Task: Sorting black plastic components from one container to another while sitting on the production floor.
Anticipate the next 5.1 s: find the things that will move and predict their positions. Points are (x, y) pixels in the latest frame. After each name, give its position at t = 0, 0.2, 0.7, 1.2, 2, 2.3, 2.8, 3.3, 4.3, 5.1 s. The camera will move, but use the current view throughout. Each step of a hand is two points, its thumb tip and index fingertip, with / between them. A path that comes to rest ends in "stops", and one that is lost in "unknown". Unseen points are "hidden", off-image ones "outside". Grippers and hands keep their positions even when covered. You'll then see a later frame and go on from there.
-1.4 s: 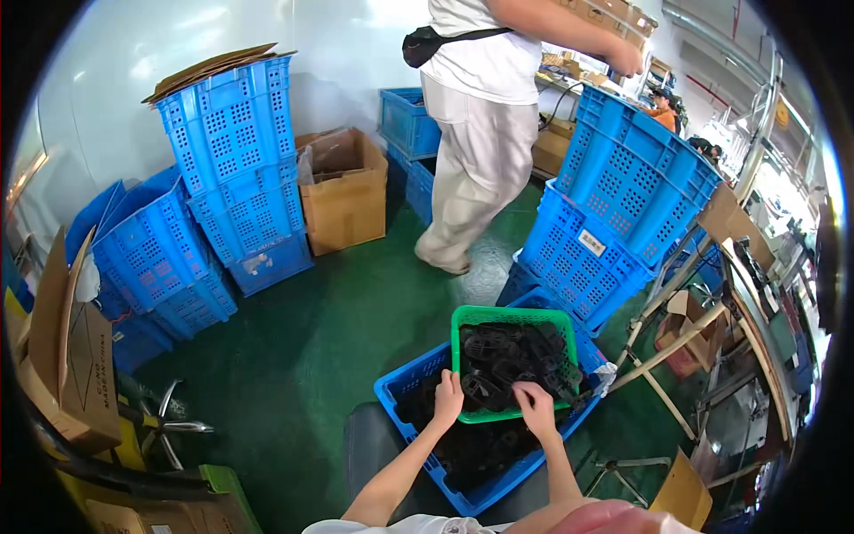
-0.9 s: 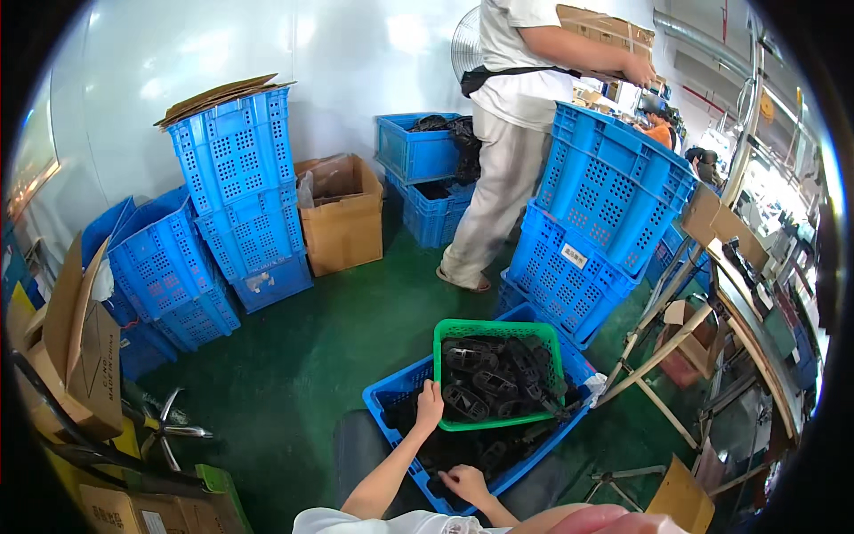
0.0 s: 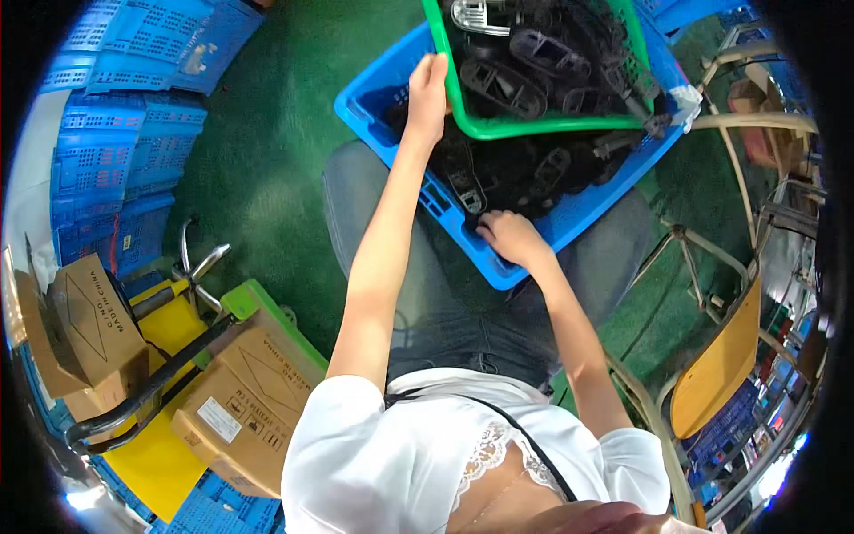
green plastic basket: (540, 56) (542, 67) (541, 75) (532, 54) (531, 54) (527, 51) (531, 53) (534, 60) (536, 59) (544, 73)
handful of black plastic parts: hidden hidden hidden (521, 197) (531, 198) (591, 129) hidden hidden hidden hidden
long black plastic part: (632, 93) (632, 93) (632, 93) (632, 93) (632, 93) (632, 93) (632, 93) (622, 93) (627, 64) hidden
left hand: (443, 57)/(448, 76) (440, 49)/(443, 70) (437, 48)/(448, 60) (438, 51)/(438, 74) (441, 46)/(448, 72) (433, 42)/(440, 68) (434, 40)/(439, 66) (433, 41)/(438, 67) (435, 40)/(440, 66) (406, 86)/(402, 101)
right hand: (479, 231)/(487, 228) (479, 233)/(487, 233) (493, 228)/(492, 223) (509, 209)/(494, 160) (523, 208)/(524, 159) (586, 156)/(606, 105) (629, 36)/(653, 32) (638, 145)/(655, 134) (679, 107)/(682, 105) (714, 82)/(689, 82)

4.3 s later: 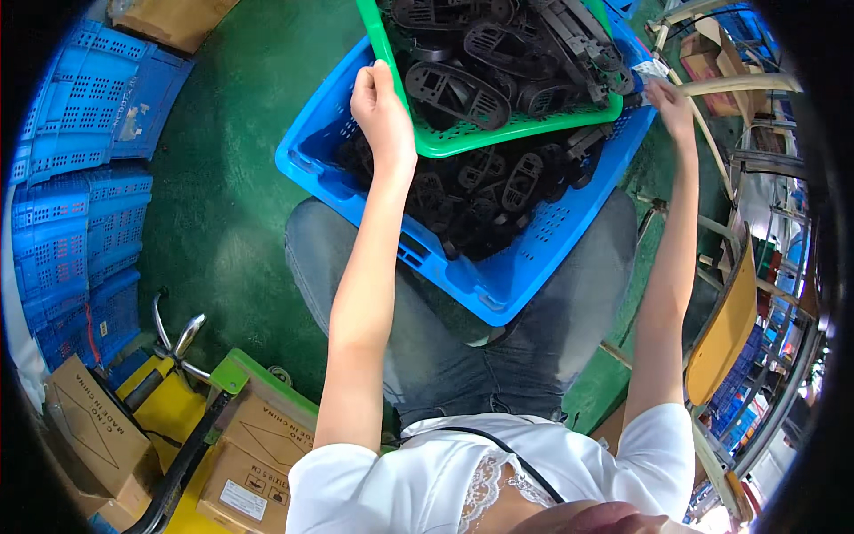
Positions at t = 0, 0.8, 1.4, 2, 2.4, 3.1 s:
green plastic basket: (496, 64) (514, 82) hidden hidden (781, 430) (778, 422)
left hand: (377, 62)/(388, 92) (356, 132)/(354, 150) unknown
right hand: (645, 83)/(646, 79) (689, 58)/(660, 61) unknown

